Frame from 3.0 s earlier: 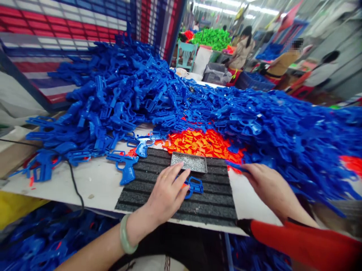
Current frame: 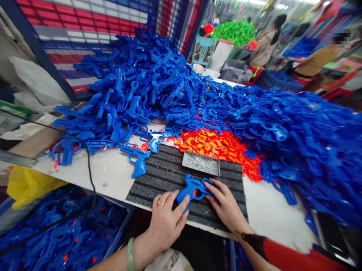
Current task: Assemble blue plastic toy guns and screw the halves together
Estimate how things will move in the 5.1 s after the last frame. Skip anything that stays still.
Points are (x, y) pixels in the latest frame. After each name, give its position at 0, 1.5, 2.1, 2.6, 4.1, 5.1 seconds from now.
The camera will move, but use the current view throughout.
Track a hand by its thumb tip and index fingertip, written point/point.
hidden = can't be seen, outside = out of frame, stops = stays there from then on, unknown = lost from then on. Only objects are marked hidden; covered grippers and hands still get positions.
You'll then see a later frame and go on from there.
left hand: (186, 210)/(190, 197) (193, 161)/(191, 164) (196, 157)/(191, 157) (198, 156)/(199, 158) (178, 203)/(182, 203) (193, 161)/(189, 161)
right hand: (209, 195)/(205, 183) (206, 165)/(207, 166) (208, 161)/(204, 161) (208, 167)/(204, 165) (203, 166)/(203, 166) (209, 166)/(207, 167)

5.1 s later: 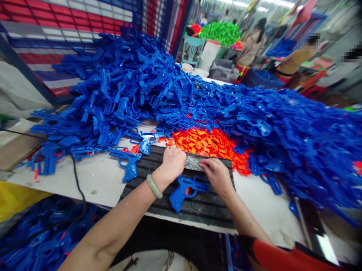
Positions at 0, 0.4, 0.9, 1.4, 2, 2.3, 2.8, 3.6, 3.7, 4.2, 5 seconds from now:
blue toy gun half with textured grip: (186, 190) (186, 190) (186, 190) (186, 190) (186, 190) (186, 190) (186, 190) (186, 190) (186, 190) (186, 190) (195, 185)
red electric screwdriver: (291, 257) (291, 257) (291, 257) (291, 257) (291, 257) (291, 257) (291, 257) (291, 257) (291, 257) (291, 257) (294, 197)
left hand: (185, 160)/(181, 161) (186, 155)/(184, 157) (183, 164)/(186, 164) (178, 168)/(179, 164) (178, 170)/(180, 167) (179, 169)/(177, 167) (180, 177)/(182, 178) (185, 160)/(181, 162) (184, 160)/(181, 162) (188, 155)/(182, 158) (196, 197)/(195, 197)
right hand: (200, 165)/(198, 165) (198, 181)/(195, 181) (197, 182)/(194, 181) (200, 163)/(198, 161) (199, 162)/(198, 163) (202, 161)/(197, 158) (207, 166)/(205, 163) (210, 184)/(208, 186) (208, 185)/(207, 186) (213, 183)/(209, 182) (246, 183)/(256, 174)

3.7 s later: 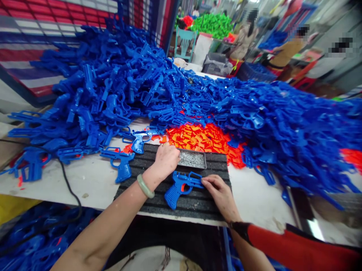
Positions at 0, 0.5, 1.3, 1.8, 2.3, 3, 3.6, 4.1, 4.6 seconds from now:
blue toy gun half with textured grip: (180, 186) (180, 186) (191, 181) (191, 181) (193, 181) (189, 182) (181, 184) stops
red electric screwdriver: (294, 245) (294, 245) (284, 190) (268, 180) (281, 199) (286, 223) (262, 194) (265, 189) (249, 184)
left hand: (179, 157)/(176, 159) (182, 151)/(176, 155) (192, 193)/(191, 193) (191, 193)/(192, 193) (192, 194)/(190, 194) (194, 200)/(191, 199) (176, 206)/(182, 194) stops
right hand: (203, 180)/(202, 182) (207, 179)/(204, 178) (239, 177)/(248, 167) (229, 170)/(238, 166) (232, 180)/(240, 173) (239, 203)/(243, 186) (217, 181)/(225, 177) (221, 175)/(231, 169) (207, 174)/(212, 169)

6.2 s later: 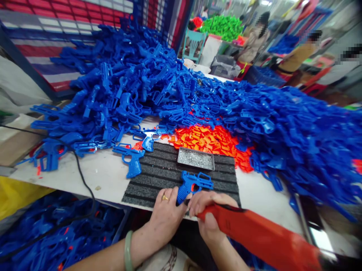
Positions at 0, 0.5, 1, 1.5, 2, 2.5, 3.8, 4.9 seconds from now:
red electric screwdriver: (260, 236) (254, 233) (302, 236) (307, 247) stops
blue toy gun half shell: (132, 160) (132, 160) (132, 160) (127, 157) (169, 183) (181, 186) (184, 185) (183, 180)
orange plastic trigger: hidden hidden hidden hidden (213, 143) (196, 170) (186, 186) (184, 182)
left hand: (184, 204)/(190, 195) (183, 203)/(189, 195) (114, 235)/(115, 218) (131, 167)/(124, 151) (160, 187)/(157, 174) (177, 183)/(177, 168) (187, 189)/(188, 184) (184, 188)/(187, 183)
right hand: (210, 213)/(216, 202) (205, 213)/(209, 198) (266, 225)/(276, 198) (232, 162)/(226, 161) (210, 143)/(210, 142) (202, 172)/(195, 167) (191, 182)/(187, 180) (190, 182)/(187, 180)

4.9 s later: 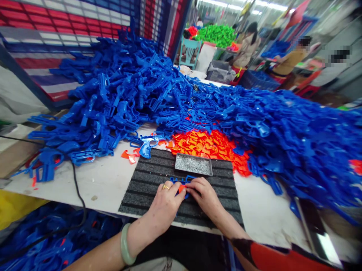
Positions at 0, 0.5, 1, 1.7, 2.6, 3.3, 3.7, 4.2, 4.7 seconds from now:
blue toy gun half with textured grip: hidden hidden (255, 164) (194, 186) (181, 190) stops
left hand: (181, 196)/(185, 190) (180, 202)/(184, 188) (170, 203)/(176, 192) (185, 199)/(183, 183) (172, 211)/(173, 195) (174, 216)/(175, 201) (174, 215)/(176, 200) stops
right hand: (188, 189)/(185, 187) (209, 179)/(205, 172) (258, 169)/(255, 162) (215, 177)/(208, 169) (197, 193)/(191, 182) (197, 194)/(191, 182) (197, 195)/(192, 184) (196, 194)/(191, 183) (199, 190)/(198, 178)

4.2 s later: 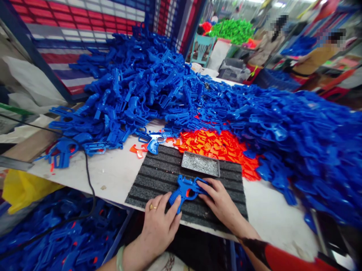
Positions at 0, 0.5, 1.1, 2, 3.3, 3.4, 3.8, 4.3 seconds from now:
left hand: (178, 212)/(181, 198) (179, 209)/(182, 198) (176, 205)/(180, 193) (199, 155)/(195, 159) (171, 192)/(169, 192) (171, 195)/(170, 196) (172, 204)/(176, 204) (178, 178)/(183, 172)
right hand: (202, 194)/(197, 182) (205, 189)/(205, 177) (207, 185)/(207, 177) (197, 174)/(193, 173) (200, 163)/(199, 161) (200, 164)/(200, 163) (204, 163)/(200, 161) (206, 163)/(202, 161)

